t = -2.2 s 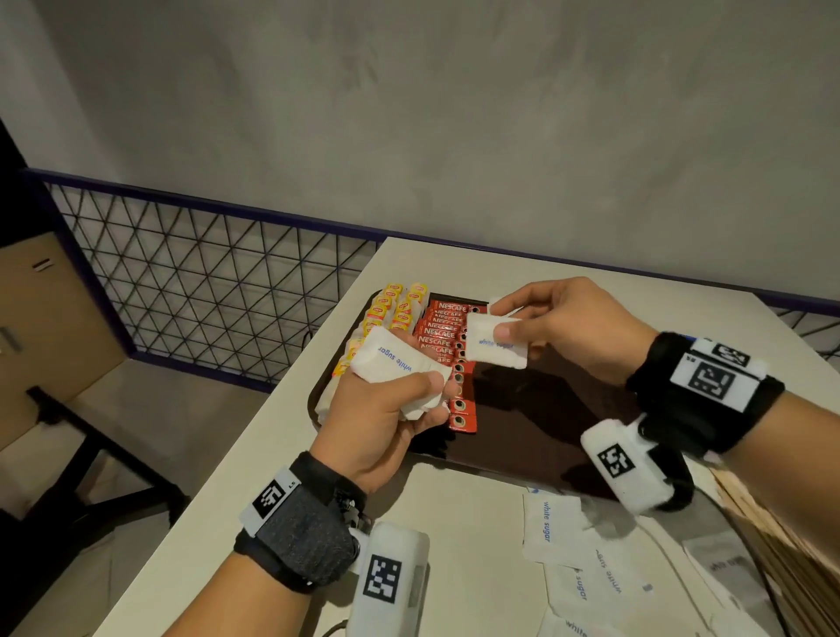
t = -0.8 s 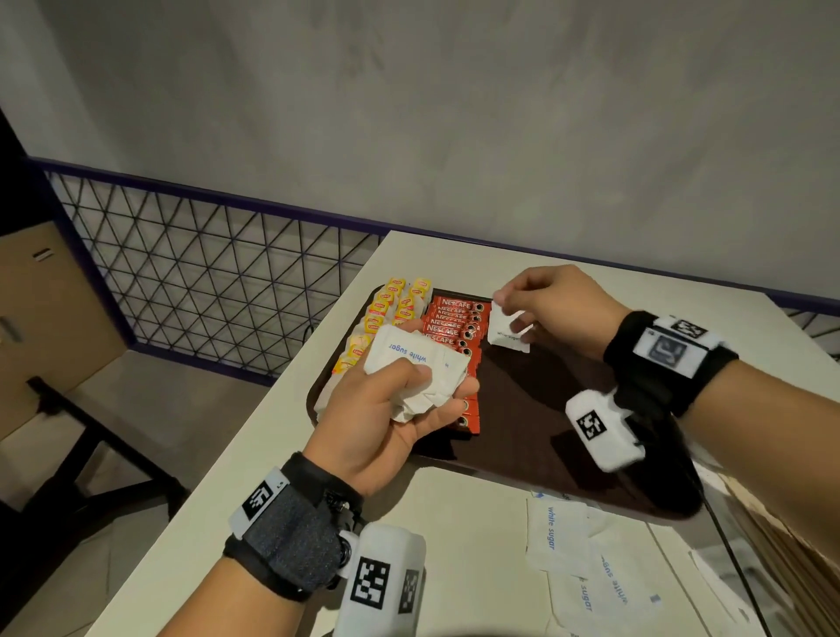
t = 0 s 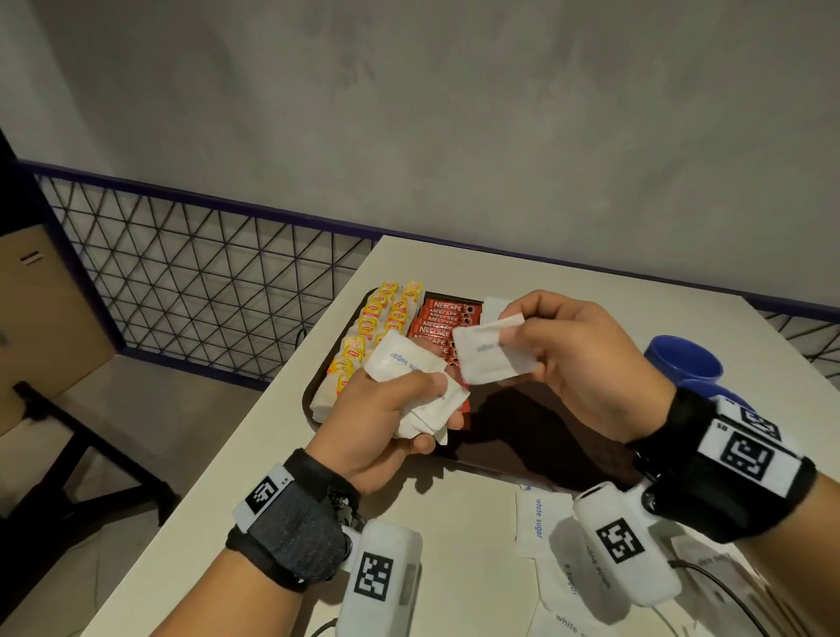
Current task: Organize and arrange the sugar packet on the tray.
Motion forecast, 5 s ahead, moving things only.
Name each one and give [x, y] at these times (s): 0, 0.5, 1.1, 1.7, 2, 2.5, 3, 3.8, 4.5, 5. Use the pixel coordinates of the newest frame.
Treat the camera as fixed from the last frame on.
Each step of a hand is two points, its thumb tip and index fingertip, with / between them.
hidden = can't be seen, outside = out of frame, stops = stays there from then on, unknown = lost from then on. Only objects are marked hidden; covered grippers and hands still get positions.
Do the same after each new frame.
bunch of white sugar packets: [415, 384] [423, 398] [414, 390] [406, 384] [403, 381] [419, 377] [443, 405] [410, 379] [401, 375] [399, 373]
white sugar packet: [492, 351] [482, 382] [463, 362] [502, 327] [500, 343] [498, 343] hidden hidden hidden hidden
white sugar packet: hidden hidden hidden hidden hidden hidden [451, 365] [473, 370] [459, 369] [485, 338]
left hand: [443, 382]/[450, 357] [459, 362]/[459, 363] [443, 359]/[446, 352] [439, 358]/[433, 352] [437, 358]/[429, 352] [428, 388]/[440, 332] [470, 398]/[465, 363] [440, 367]/[447, 343] [447, 388]/[438, 346] [441, 379]/[438, 353]
right hand: [505, 336]/[499, 331] [472, 388]/[467, 337] [486, 360]/[481, 344] [512, 321]/[518, 322] [507, 343]/[517, 340] [498, 297]/[510, 311] [465, 358]/[465, 351] [490, 364]/[496, 357] [484, 384]/[484, 344] [497, 327]/[495, 317]

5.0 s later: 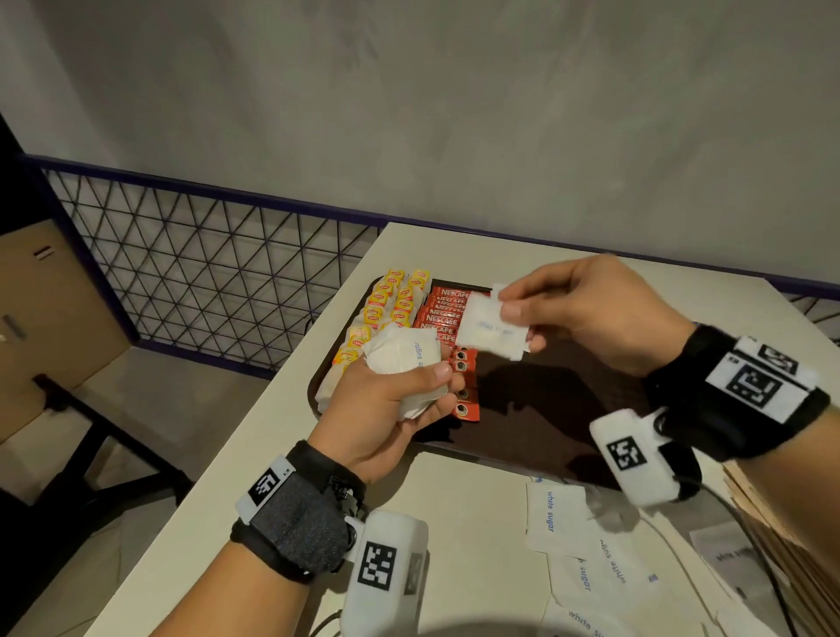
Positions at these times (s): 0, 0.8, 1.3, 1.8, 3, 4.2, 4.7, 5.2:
bunch of white sugar packets: [404, 364] [399, 358] [402, 358] [435, 374] [406, 363] [409, 365] [414, 369] [429, 363]
white sugar packet: [493, 327] [507, 341] [504, 340] hidden hidden hidden hidden hidden
white sugar packet: hidden hidden hidden [464, 376] [483, 355] [504, 351] [504, 352] hidden
left hand: [447, 370]/[445, 343] [440, 364]/[431, 327] [444, 364]/[438, 333] [485, 400]/[486, 354] [456, 372]/[452, 338] [443, 354]/[438, 341] [436, 369]/[438, 328] [461, 377]/[470, 338]
right hand: [506, 315]/[503, 305] [513, 339]/[516, 331] [522, 313]/[517, 313] [473, 366]/[475, 340] [512, 343]/[508, 342] [522, 350]/[523, 345] [521, 320]/[519, 324] [483, 357]/[477, 323]

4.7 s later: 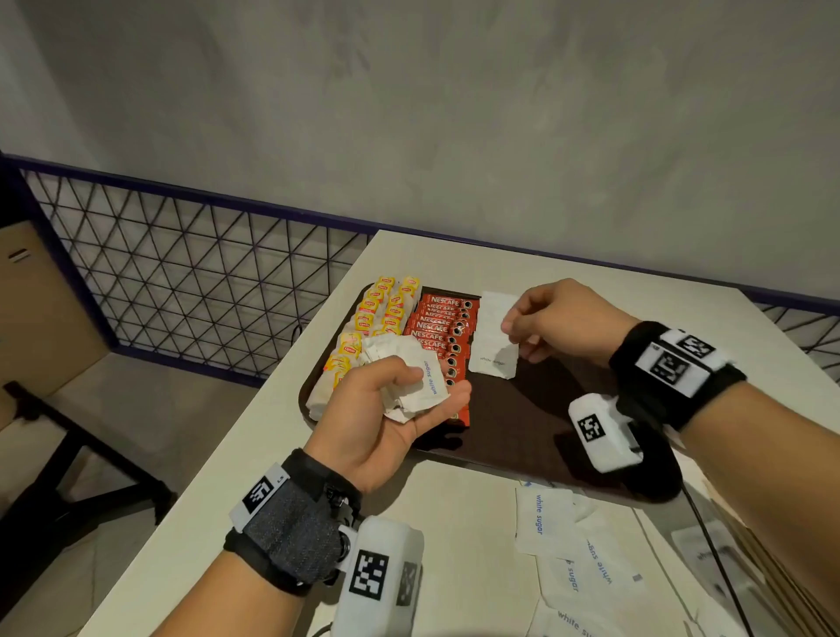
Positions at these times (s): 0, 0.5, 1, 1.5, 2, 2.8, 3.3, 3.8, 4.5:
white sugar packet: hidden [466, 378] [485, 376] [490, 367] [491, 364] [494, 366] [494, 368] hidden hidden
white sugar packet: hidden hidden hidden hidden hidden hidden hidden [468, 373] [480, 360]
left hand: [429, 375]/[430, 334] [454, 383]/[462, 344] [448, 375]/[459, 344] [463, 384]/[448, 358] [447, 376]/[438, 357] [435, 358]/[431, 356] [427, 376]/[438, 345] [455, 383]/[459, 340] [458, 384]/[451, 337]
right hand: [510, 327]/[508, 331] [475, 363]/[470, 329] [509, 376]/[503, 367] [496, 397]/[485, 359] [511, 356]/[500, 358] [502, 361]/[512, 358] [497, 322]/[513, 329] [472, 360]/[469, 336] [488, 380]/[495, 360]

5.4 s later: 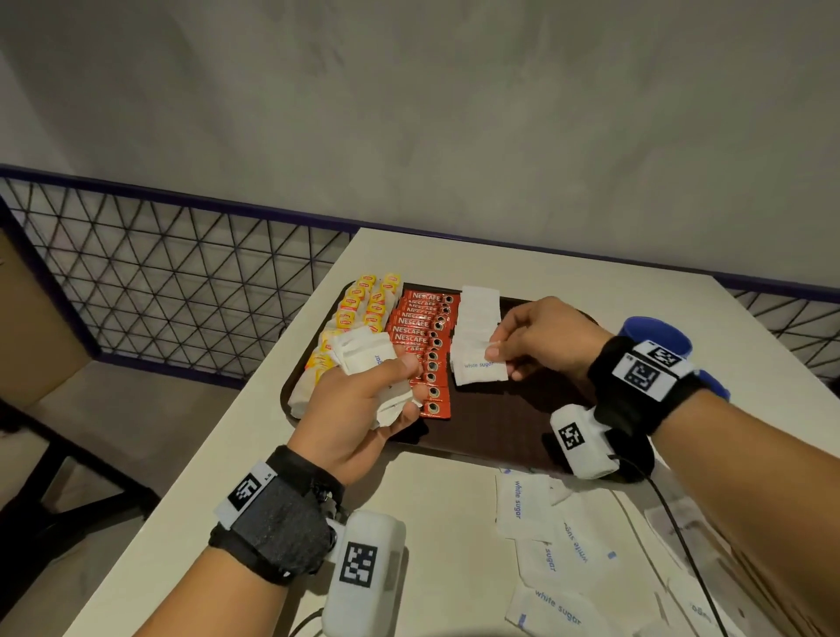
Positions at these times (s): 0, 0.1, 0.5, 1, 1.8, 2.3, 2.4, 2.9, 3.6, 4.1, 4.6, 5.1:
bunch of white sugar packets: [373, 368] [372, 368] [372, 368] [393, 373] [376, 363] [375, 370] [375, 370] [371, 372] [402, 382] [386, 382] [378, 370] [375, 373]
white sugar packet: [479, 361] [475, 366] [474, 370] [476, 380] [476, 380] [476, 380] [476, 380] hidden hidden hidden hidden hidden
white sugar packet: hidden hidden hidden hidden [447, 362] [454, 349] [466, 346] [475, 380] [476, 388] [476, 388] [476, 388] hidden
white sugar packet: hidden hidden hidden hidden hidden hidden hidden hidden [425, 374] [439, 365] [430, 359] [478, 397]
left hand: [418, 358]/[409, 346] [416, 357]/[409, 346] [416, 358]/[408, 345] [408, 385]/[417, 340] [433, 373]/[426, 342] [414, 361]/[413, 348] [411, 359]/[409, 351] [407, 357]/[405, 349] [416, 386]/[429, 347] [403, 338]/[425, 340] [420, 367]/[419, 343] [408, 362]/[409, 356]
right hand: [492, 356]/[499, 351] [486, 361]/[491, 354] [482, 371]/[488, 356] [456, 333]/[463, 332] [457, 363]/[455, 345] [471, 335]/[471, 335] [481, 332]/[481, 332] [484, 370]/[495, 369] [427, 345]/[423, 329] [457, 356]/[454, 350] [455, 337]/[451, 341] [493, 376]/[492, 376]

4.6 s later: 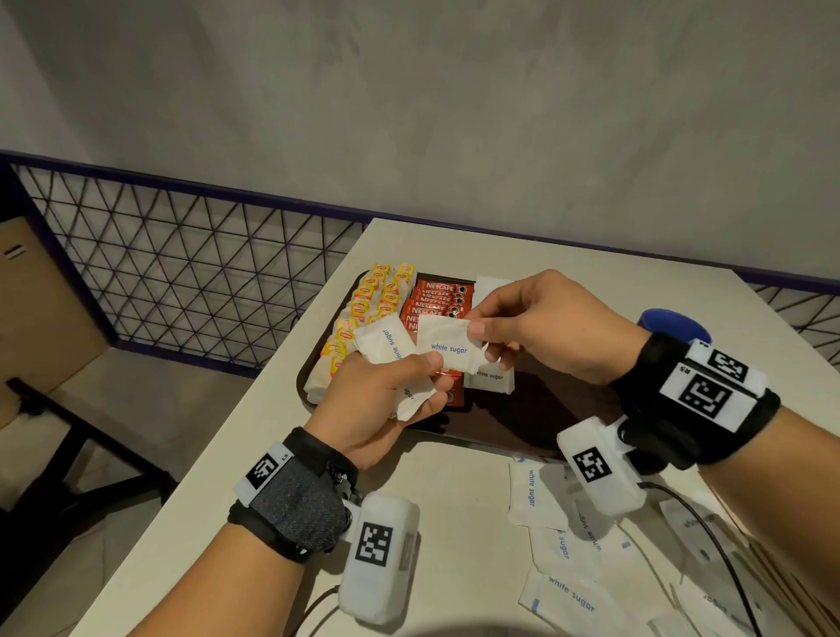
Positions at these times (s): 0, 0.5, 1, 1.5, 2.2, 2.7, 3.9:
bunch of white sugar packets: [394, 357] [391, 360] [393, 363] [394, 362] [393, 364] [416, 381] [397, 365]
white sugar packet: [450, 344] [495, 385] [491, 390] [488, 385] [490, 378] stops
white sugar packet: hidden hidden hidden hidden hidden [436, 341] [473, 344]
left hand: [437, 355]/[435, 332] [424, 350]/[425, 344] [428, 347]/[426, 343] [427, 346]/[427, 343] [420, 349]/[429, 337] [443, 376]/[455, 344] [432, 346]/[429, 342]
right hand: [472, 326]/[468, 329] [507, 366]/[507, 366] [500, 375]/[510, 369] [477, 387]/[484, 364] [479, 344]/[488, 335] [450, 353]/[448, 310] [484, 340]/[482, 327]

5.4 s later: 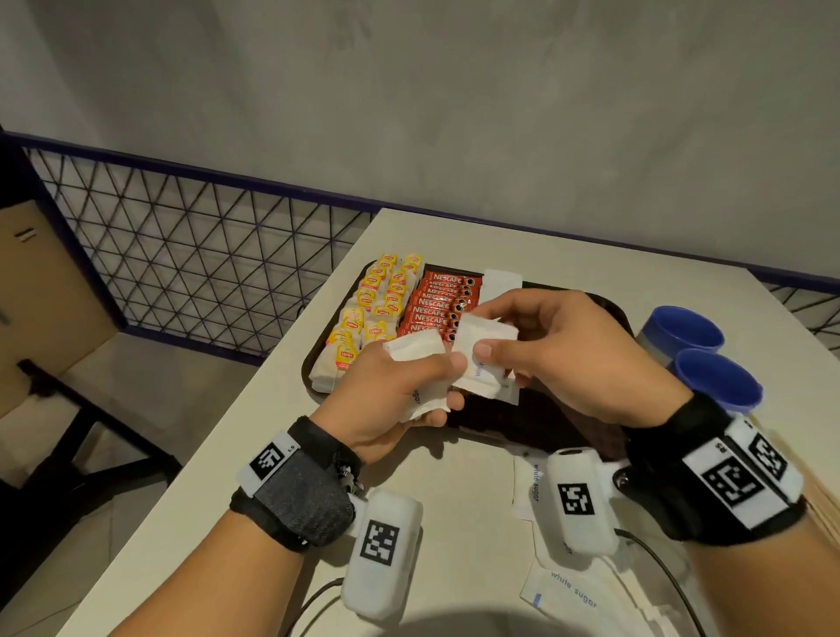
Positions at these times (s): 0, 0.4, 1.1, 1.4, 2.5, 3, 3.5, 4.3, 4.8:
bunch of white sugar packets: [419, 368] [403, 350] [394, 353] [393, 355] [407, 345] [410, 348] [383, 341] [354, 333] [350, 331]
white sugar packet: [483, 355] [475, 366] [503, 391] [498, 397] [498, 397] [498, 397] hidden hidden hidden
white sugar packet: hidden hidden hidden hidden [452, 346] [464, 331] [496, 403] [495, 411] [495, 411]
left hand: [459, 360]/[460, 351] [441, 330]/[439, 328] [424, 323]/[425, 323] [424, 323]/[425, 326] [446, 344]/[446, 323] [459, 369]/[459, 321] [414, 327]/[414, 321] [376, 309]/[377, 305] [373, 305]/[374, 303]
right hand: [478, 347]/[472, 322] [498, 361]/[491, 346] [518, 368]/[517, 371] [518, 356]/[519, 369] [468, 343]/[460, 310] [482, 342]/[478, 333] [510, 390]/[504, 382] [430, 384]/[452, 378] [435, 380]/[451, 378]

